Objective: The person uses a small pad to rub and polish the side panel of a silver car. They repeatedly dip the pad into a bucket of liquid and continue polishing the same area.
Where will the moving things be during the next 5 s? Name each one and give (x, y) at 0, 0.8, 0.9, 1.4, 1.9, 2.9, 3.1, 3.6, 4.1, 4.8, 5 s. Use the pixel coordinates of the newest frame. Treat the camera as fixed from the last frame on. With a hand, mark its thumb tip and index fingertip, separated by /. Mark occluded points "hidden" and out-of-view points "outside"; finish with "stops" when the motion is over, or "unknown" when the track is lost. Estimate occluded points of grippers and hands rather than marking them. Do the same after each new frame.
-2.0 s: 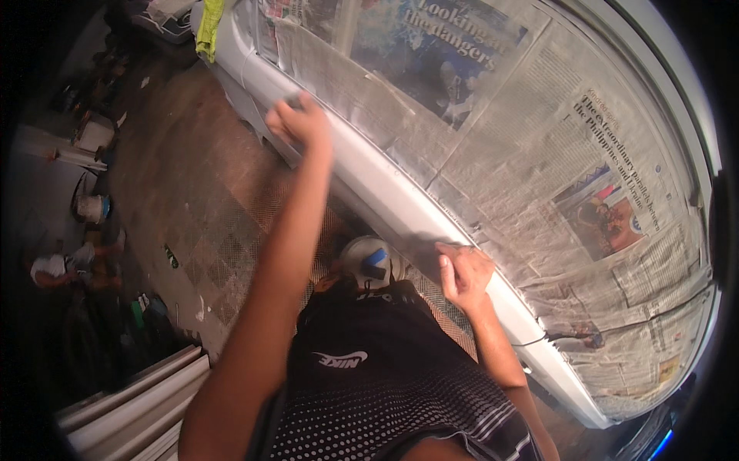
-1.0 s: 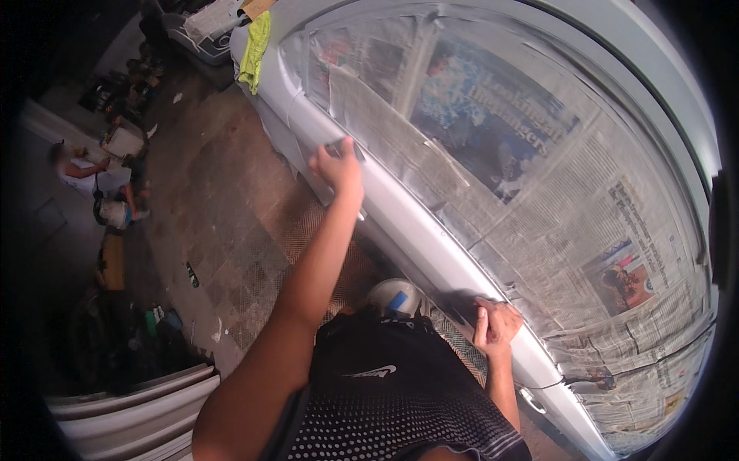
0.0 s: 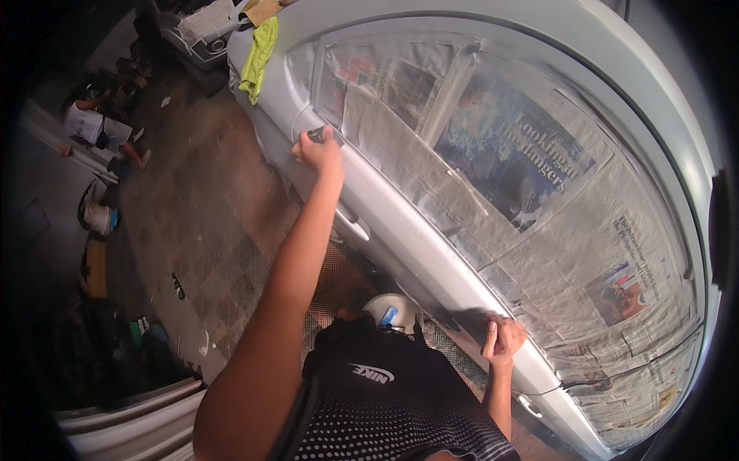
small dark sanding pad: (321, 135) (298, 120) (307, 132) (323, 144) (332, 152) (300, 120) (304, 124) (336, 152) (377, 198) (361, 178) (444, 263)
left hand: (317, 119)/(300, 124) (314, 120)/(294, 128) (327, 129)/(309, 137) (336, 141)/(319, 148) (346, 145)/(328, 149) (310, 112)/(295, 119) (321, 119)/(304, 125) (353, 147)/(335, 154) (395, 191)/(378, 196) (380, 179)/(362, 187) (446, 242)/(424, 242)
right hand: (493, 318)/(491, 314) (491, 320)/(488, 316) (491, 320)/(488, 316) (488, 322)/(484, 316) (490, 320)/(486, 316) (492, 319)/(489, 315) (494, 318)/(491, 314) (490, 313)/(489, 309) (526, 353)/(521, 350) stops

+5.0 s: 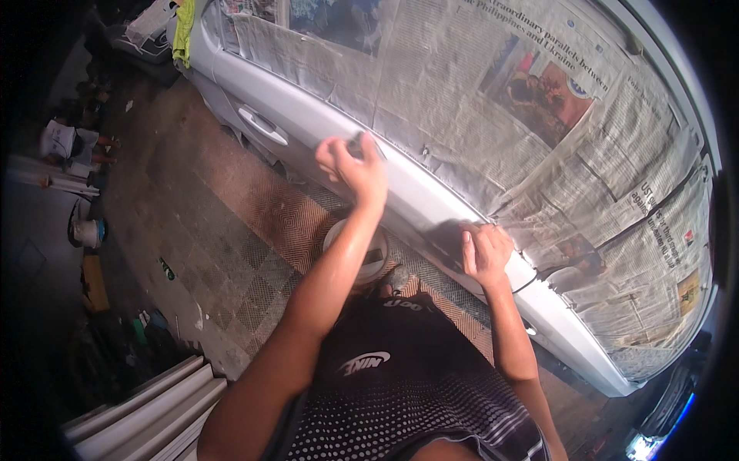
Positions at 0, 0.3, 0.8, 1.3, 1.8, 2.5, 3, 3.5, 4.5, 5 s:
small dark sanding pad: (358, 148) (276, 98) (306, 113) (294, 98) (267, 78) (299, 104) (343, 139) (326, 126) (310, 256) (342, 241)
left hand: (353, 124)/(333, 131) (294, 92)/(280, 103) (317, 101)/(304, 112) (298, 86)/(285, 95) (265, 66)/(252, 73) (299, 89)/(288, 93) (336, 117)/(322, 122) (328, 111)/(309, 116) (312, 257)/(322, 252) (341, 243)/(341, 239)
right hand: (468, 231)/(465, 226) (464, 230)/(462, 226) (463, 221)/(458, 217) (429, 180)/(425, 178) (446, 185)/(443, 182) (439, 182)/(439, 179) (422, 181)/(423, 181) (410, 185)/(414, 185) (331, 278)/(331, 279) (349, 250)/(349, 250)

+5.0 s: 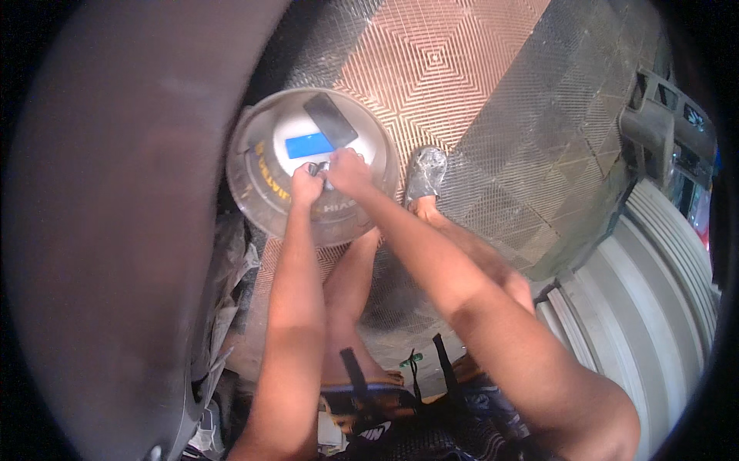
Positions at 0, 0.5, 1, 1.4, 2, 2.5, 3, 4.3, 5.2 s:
small dark sanding pad: (321, 172) (340, 181) hidden hidden hidden hidden hidden outside outside
left hand: (326, 170)/(320, 169) (329, 186)/(325, 171) unknown

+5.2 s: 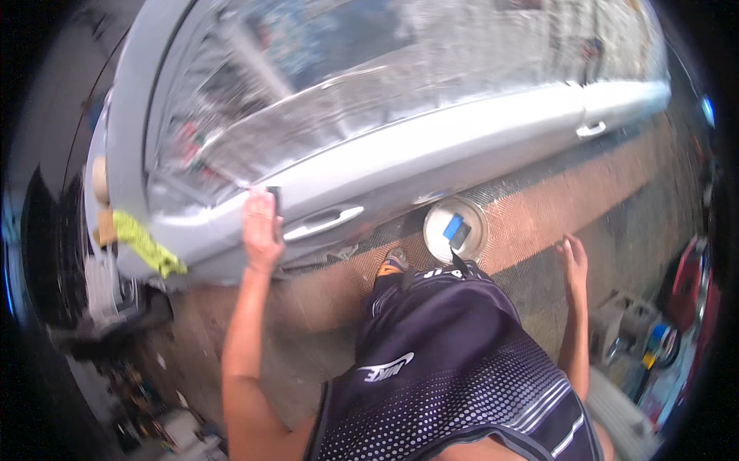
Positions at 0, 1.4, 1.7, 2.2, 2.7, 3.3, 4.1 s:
small dark sanding pad: (271, 211) (527, 106) (464, 124) (421, 148) (432, 145) (520, 113) (482, 122)
left hand: (277, 212)/(271, 191) (516, 110)/(535, 94) (460, 126)/(484, 106) (417, 148)/(439, 122) (420, 158)/(447, 125) (514, 116)/(533, 99) (473, 127)/(496, 105)
right hand: (564, 241)/(562, 232) (604, 255)/(605, 249) (606, 284)/(606, 279) (596, 295)/(598, 291) (593, 264)/(597, 256) (603, 218)/(603, 207) (610, 221)/(610, 211)

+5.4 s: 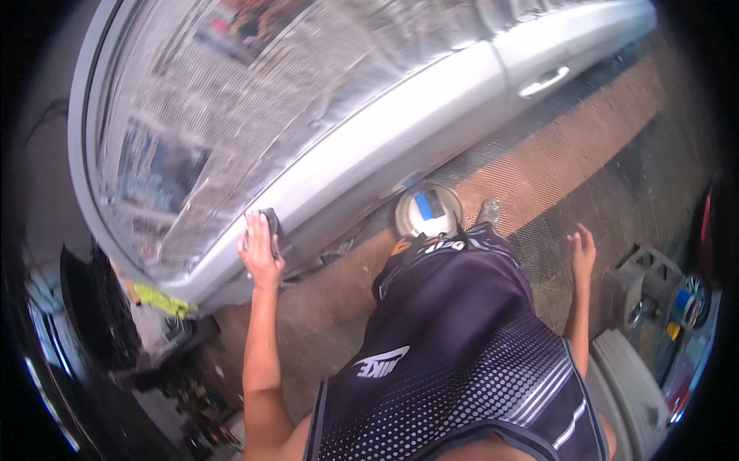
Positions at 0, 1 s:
small dark sanding pad: (268, 229) (410, 217)
left hand: (276, 231)/(266, 210) (416, 216)/(414, 213)
right hand: (575, 228)/(576, 217) (468, 220)/(466, 218)

